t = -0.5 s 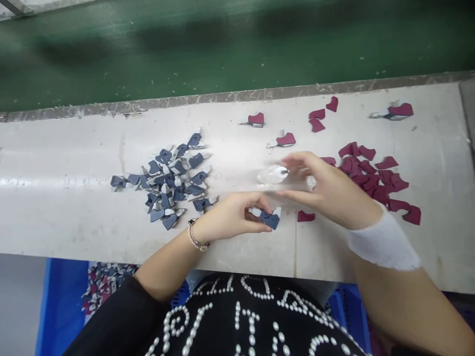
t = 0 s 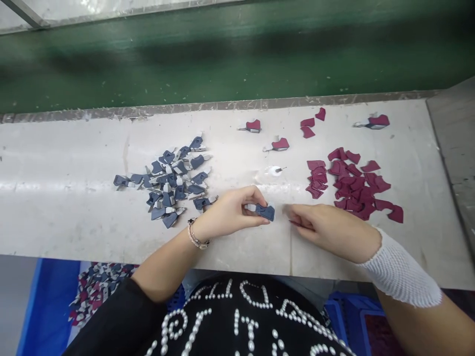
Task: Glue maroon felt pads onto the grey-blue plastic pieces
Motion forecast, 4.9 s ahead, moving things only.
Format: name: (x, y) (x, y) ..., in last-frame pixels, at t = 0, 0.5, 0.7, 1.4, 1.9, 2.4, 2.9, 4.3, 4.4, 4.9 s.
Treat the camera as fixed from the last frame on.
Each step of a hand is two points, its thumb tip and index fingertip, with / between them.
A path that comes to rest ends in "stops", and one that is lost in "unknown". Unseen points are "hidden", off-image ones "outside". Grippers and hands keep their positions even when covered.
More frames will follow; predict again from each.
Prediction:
grey-blue plastic piece: (264, 212) (270, 204) (274, 204) (278, 199) (278, 197) (283, 201) (279, 198) (279, 205) (280, 210) (276, 232)
maroon felt pad: (296, 223) (296, 214) (295, 226) (282, 205) (279, 205) (284, 211) (278, 208) (279, 213) (277, 216) (282, 240)
left hand: (271, 223)/(265, 208) (281, 220)/(273, 204) (281, 222)/(274, 203) (280, 217)/(279, 201) (281, 217)/(280, 204) (288, 227)/(284, 211) (282, 222)/(280, 208) (279, 224)/(274, 212) (281, 227)/(275, 216) (289, 256)/(262, 237)
right hand: (297, 221)/(301, 227) (300, 219)/(290, 209) (295, 224)/(294, 227) (286, 204)/(292, 212) (280, 205)/(290, 211) (286, 202)/(281, 212) (282, 196)/(280, 209) (282, 217)/(274, 208) (278, 219)/(279, 220) (286, 236)/(282, 241)

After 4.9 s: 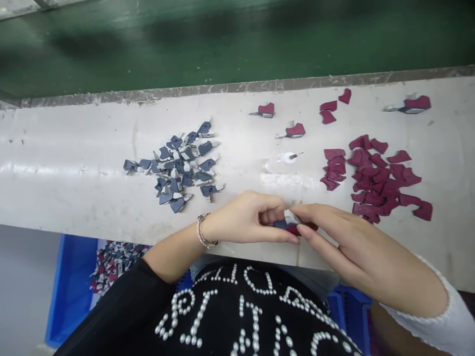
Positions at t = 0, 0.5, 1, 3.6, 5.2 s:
clear glue bottle: (286, 158) (286, 158) (286, 158) (320, 180) (423, 163)
grey-blue plastic piece: (287, 222) (284, 230) (284, 231) (273, 123) (273, 123)
maroon felt pad: (294, 229) (289, 238) (289, 240) (275, 121) (275, 121)
grey-blue plastic piece: (209, 190) (209, 190) (209, 190) hidden (274, 178)
left hand: (299, 247)/(270, 226) (297, 257)/(266, 232) (295, 259)/(266, 235) unknown
right hand: (297, 227)/(292, 231) (295, 234)/(306, 247) (294, 236)/(297, 243) (313, 194)/(310, 173) (367, 192)/(367, 162)

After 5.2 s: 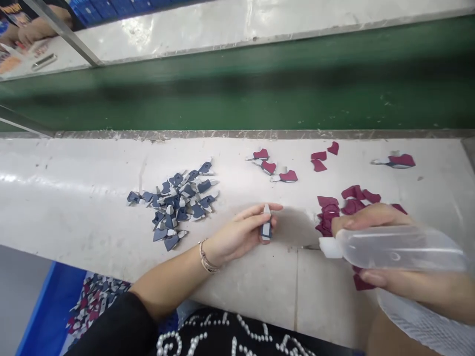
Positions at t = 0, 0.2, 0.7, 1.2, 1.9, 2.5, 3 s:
clear glue bottle: (393, 249) (355, 245) (364, 237) (369, 253) (351, 251) (338, 250) (339, 252)
grey-blue plastic piece: (266, 226) (258, 220) (268, 227) (281, 230) (283, 234) stops
left hand: (272, 213)/(281, 208) (262, 206)/(277, 206) (268, 213)/(285, 221) (273, 218)/(285, 220) (289, 252)/(282, 227) (291, 254)/(285, 230) (290, 253)/(285, 230)
right hand: (349, 265)/(349, 230) (320, 255)/(321, 229) (339, 251)/(329, 219) (339, 262)/(340, 231) unknown

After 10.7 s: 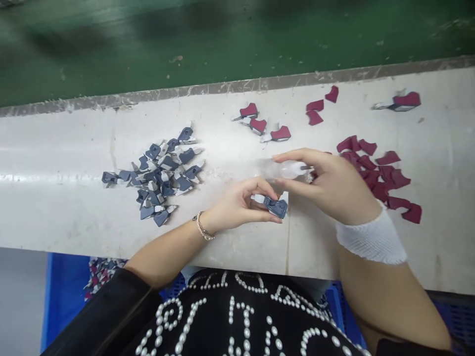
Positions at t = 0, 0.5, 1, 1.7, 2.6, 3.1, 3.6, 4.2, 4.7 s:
grey-blue plastic piece: (276, 207) (281, 213) (280, 208) (280, 208) (270, 204) (271, 205) (273, 211) (271, 212) (277, 218)
maroon felt pad: hidden (318, 186) (317, 199) (316, 216) (272, 210) (271, 211) (275, 219) (272, 222) (278, 228)
left hand: (283, 225)/(275, 201) (287, 233)/(283, 209) (284, 226)/(281, 203) (284, 224)/(278, 203) (275, 222)/(267, 205) (276, 224)/(268, 207) (279, 234)/(270, 212) (277, 233)/(272, 217) (281, 243)/(275, 223)
right hand: (279, 177)/(276, 161) (311, 190)/(320, 187) (305, 197)/(313, 198) (317, 220)/(308, 214) (278, 209)/(284, 218) (276, 212)/(288, 217) (274, 207)/(279, 219) (274, 213)/(274, 222) (283, 224)/(283, 233)

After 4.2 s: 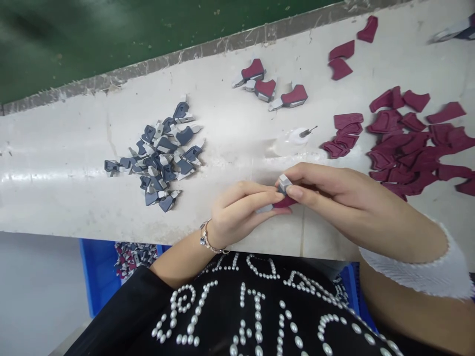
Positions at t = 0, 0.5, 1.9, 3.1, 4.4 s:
clear glue bottle: (295, 136) (295, 136) (295, 136) (295, 136) (397, 170)
grey-blue plastic piece: (282, 191) (290, 197) (283, 204) (222, 128) (204, 88)
maroon felt pad: (284, 202) (291, 208) hidden (227, 121) (204, 80)
left hand: (290, 214)/(284, 196) (296, 226)/(287, 203) (290, 218)/(278, 208) (230, 131)/(225, 150) (266, 175)/(261, 144)
right hand: (286, 191)/(286, 202) (298, 204)/(297, 214) (308, 217)/(269, 199) unknown

